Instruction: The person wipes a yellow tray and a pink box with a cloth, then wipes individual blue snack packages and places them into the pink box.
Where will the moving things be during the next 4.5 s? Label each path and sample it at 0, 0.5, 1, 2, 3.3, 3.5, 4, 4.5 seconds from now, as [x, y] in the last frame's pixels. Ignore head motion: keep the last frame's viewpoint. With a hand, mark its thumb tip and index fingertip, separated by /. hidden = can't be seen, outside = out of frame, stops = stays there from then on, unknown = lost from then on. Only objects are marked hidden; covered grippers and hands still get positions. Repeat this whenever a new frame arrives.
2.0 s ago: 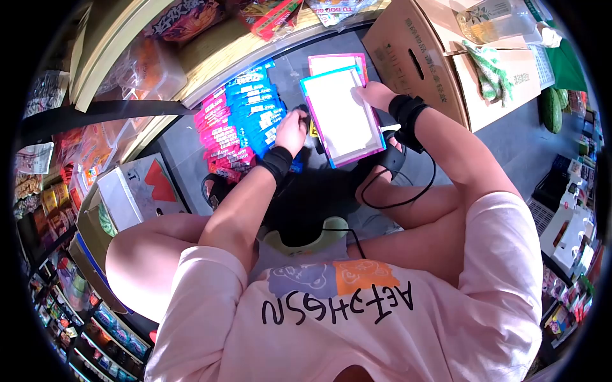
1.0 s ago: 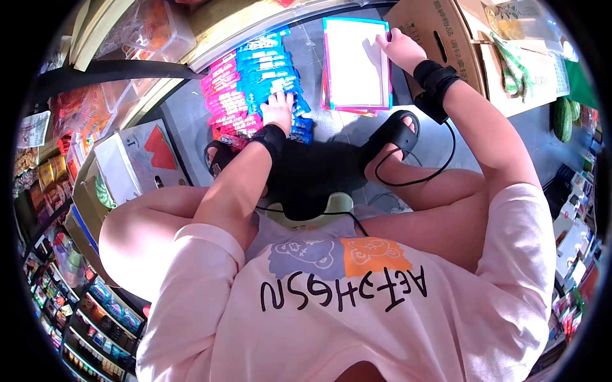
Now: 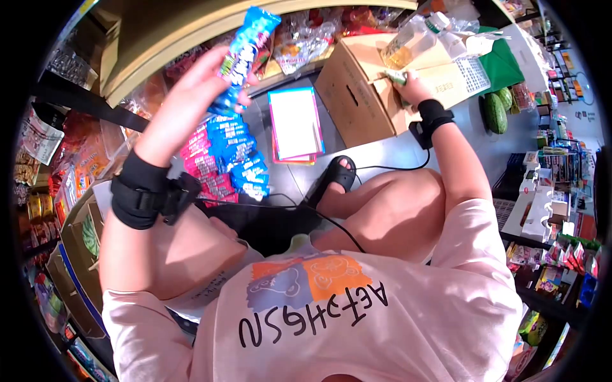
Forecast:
green and white striped cloth: [395, 76] [293, 51] [339, 14] [324, 81] [409, 90] stops
blue snack package: [245, 55] [247, 42] [259, 32] [270, 61] [284, 93] [283, 92] [287, 93] [280, 97]
left hand: [233, 75]/[248, 53] [267, 51]/[283, 37] [278, 65]/[297, 38] [255, 39]/[257, 43] [273, 97]/[269, 95] [273, 96]/[269, 92] [277, 100]/[274, 93] [260, 87]/[256, 94]
right hand: [396, 86]/[405, 74] [320, 51]/[286, 27] outside [334, 85]/[322, 68] [307, 91]/[305, 88] [305, 92]/[302, 88] [304, 96]/[304, 91] [290, 102]/[287, 88]

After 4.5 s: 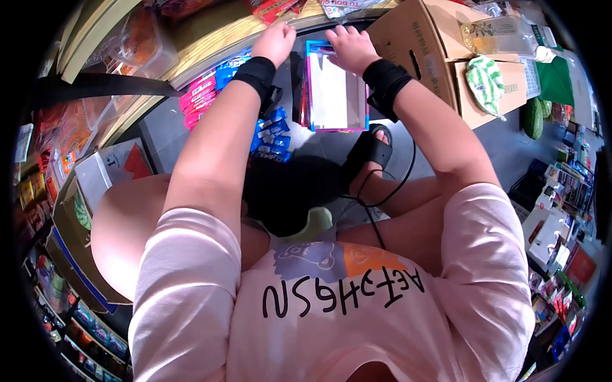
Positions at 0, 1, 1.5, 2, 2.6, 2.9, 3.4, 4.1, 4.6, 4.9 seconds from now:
green and white striped cloth: [485, 85] [483, 84] [476, 85] outside outside outside [422, 23] [406, 76] [376, 79] [373, 83]
blue snack package: [325, 49] [341, 53] [341, 53] [341, 53] [341, 53] hidden hidden hidden hidden hidden
blue snack package: hidden hidden [284, 89] [429, 59] outside outside outside [336, 45] [335, 50] [336, 51]
left hand: [296, 31]/[288, 38] [268, 130]/[267, 130] [280, 93]/[267, 96] [380, 2]/[399, 2] outside outside outside [320, 31]/[318, 29] [320, 48]/[321, 43] [317, 53]/[316, 49]
right hand: [334, 55]/[333, 37] [485, 80]/[482, 68] [479, 78]/[476, 65] [422, 3]/outside outside outside [393, 11]/[382, 5] [396, 65]/[384, 58] [362, 70]/[353, 66] [363, 70]/[363, 63]

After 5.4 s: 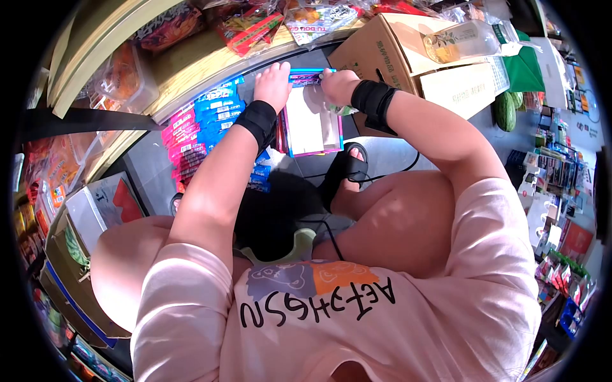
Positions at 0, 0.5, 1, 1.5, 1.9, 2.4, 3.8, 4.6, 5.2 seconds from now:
green and white striped cloth: [339, 107] [335, 117] [340, 114] [339, 122] [334, 126] [333, 121] [339, 111] [337, 113] [346, 106]
blue snack package: hidden hidden hidden hidden [246, 146] [255, 91] [304, 69] stops
left hand: [288, 85]/[286, 72] [291, 81]/[293, 72] [291, 68]/[277, 68] [248, 145]/[246, 144] [247, 151]/[246, 146] [258, 91]/[246, 97] [297, 85]/[292, 66] [295, 81]/[290, 71] [296, 82]/[289, 71]
right hand: [330, 93]/[329, 79] [319, 117]/[323, 101] [315, 111]/[321, 99] [328, 114]/[327, 107] [327, 116]/[312, 102] [323, 106]/[311, 97] [329, 93]/[318, 84] [321, 103]/[314, 90] [328, 93]/[331, 92]

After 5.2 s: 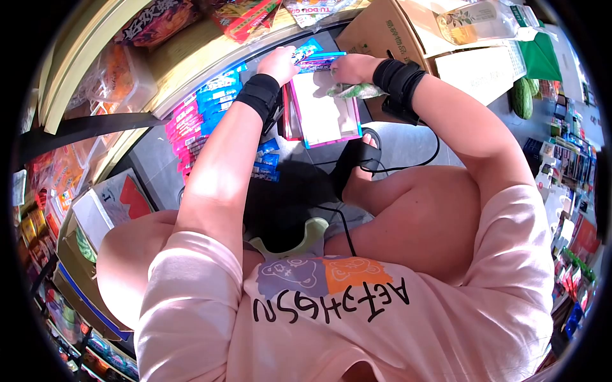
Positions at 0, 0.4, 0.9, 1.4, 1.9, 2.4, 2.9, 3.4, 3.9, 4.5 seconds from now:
green and white striped cloth: [355, 91] [364, 88] [349, 17] [338, 56] [345, 21] [344, 45] [388, 76] [361, 98] [360, 99] [356, 91]
blue snack package: [305, 50] [299, 31] [325, 40] [294, 3] outside [317, 22] [315, 62] [322, 70] stops
left hand: [300, 67]/[292, 55] [299, 37]/[286, 41] [324, 28]/[328, 21] outside [325, 9]/[327, 2] [315, 10]/[308, 15] [300, 53]/[297, 51] [299, 68]/[297, 64] [296, 72]/[299, 68] [298, 65]/[294, 58]
right hand: [335, 78]/[338, 76] [341, 72]/[339, 70] outside [333, 46]/[327, 36] [334, 1]/outside [328, 41]/[329, 30] [380, 65]/[368, 58] [354, 90]/[338, 81] [351, 88]/[341, 77] [349, 82]/[343, 73]

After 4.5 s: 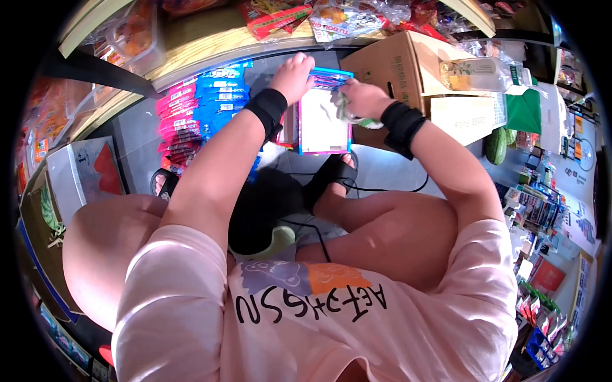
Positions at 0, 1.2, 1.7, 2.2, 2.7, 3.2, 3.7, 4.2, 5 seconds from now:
green and white striped cloth: [354, 112] [368, 70] [559, 152] [448, 101] [431, 141] [419, 161] [399, 128] [361, 131] [343, 125]
pair of blue snack packages: hidden [292, 63] [360, 133] [384, 73] [411, 13] [383, 51] [337, 61] [326, 81] [325, 83]
left hand: [309, 76]/[308, 67] [282, 75]/[284, 69] [477, 97]/[483, 77] [459, 115]/[448, 103] [492, 86]/[461, 49] [423, 97]/[411, 80] [335, 66]/[333, 63] [312, 93]/[314, 87] [306, 89]/[313, 72]
right hand: [350, 102]/[345, 93] [373, 51]/[370, 33] [529, 184]/[587, 157] [495, 64]/[476, 43] [458, 105]/[443, 70] [422, 142]/[420, 103] [397, 113]/[389, 97] [353, 112]/[351, 89] [331, 107]/[333, 93]

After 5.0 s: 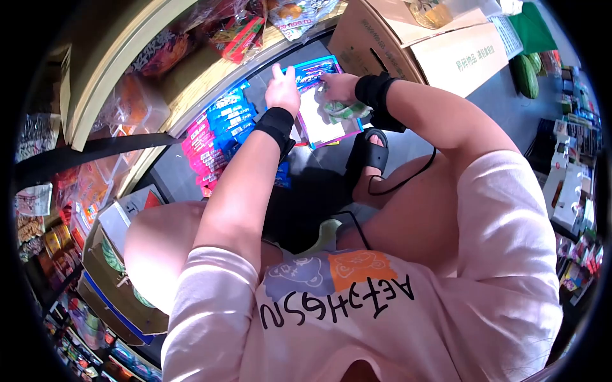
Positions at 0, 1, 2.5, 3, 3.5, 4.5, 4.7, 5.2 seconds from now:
pink and blue display box: [325, 103] [328, 111] [318, 104] [323, 107] [324, 109] [325, 114] stops
green and white striped cloth: [343, 108] [348, 120] [346, 118] [350, 120] [364, 116] [360, 119] [361, 120] [355, 130]
pair of blue snack packages: [312, 75] [313, 86] [307, 82] [313, 85] [314, 91] stops
left hand: [292, 89]/[290, 71] [293, 90]/[293, 79] [274, 74]/[285, 88] [288, 82]/[282, 89] [295, 121]/[286, 113] [294, 117]/[292, 111] [285, 109]/[280, 106] [298, 102]/[282, 81]
right hand: [323, 96]/[323, 81] [331, 112]/[313, 93] [327, 108]/[314, 91] [333, 108]/[329, 95] [343, 96]/[353, 98] [343, 100]/[351, 96] [345, 101]/[351, 97] [336, 122]/[335, 107]

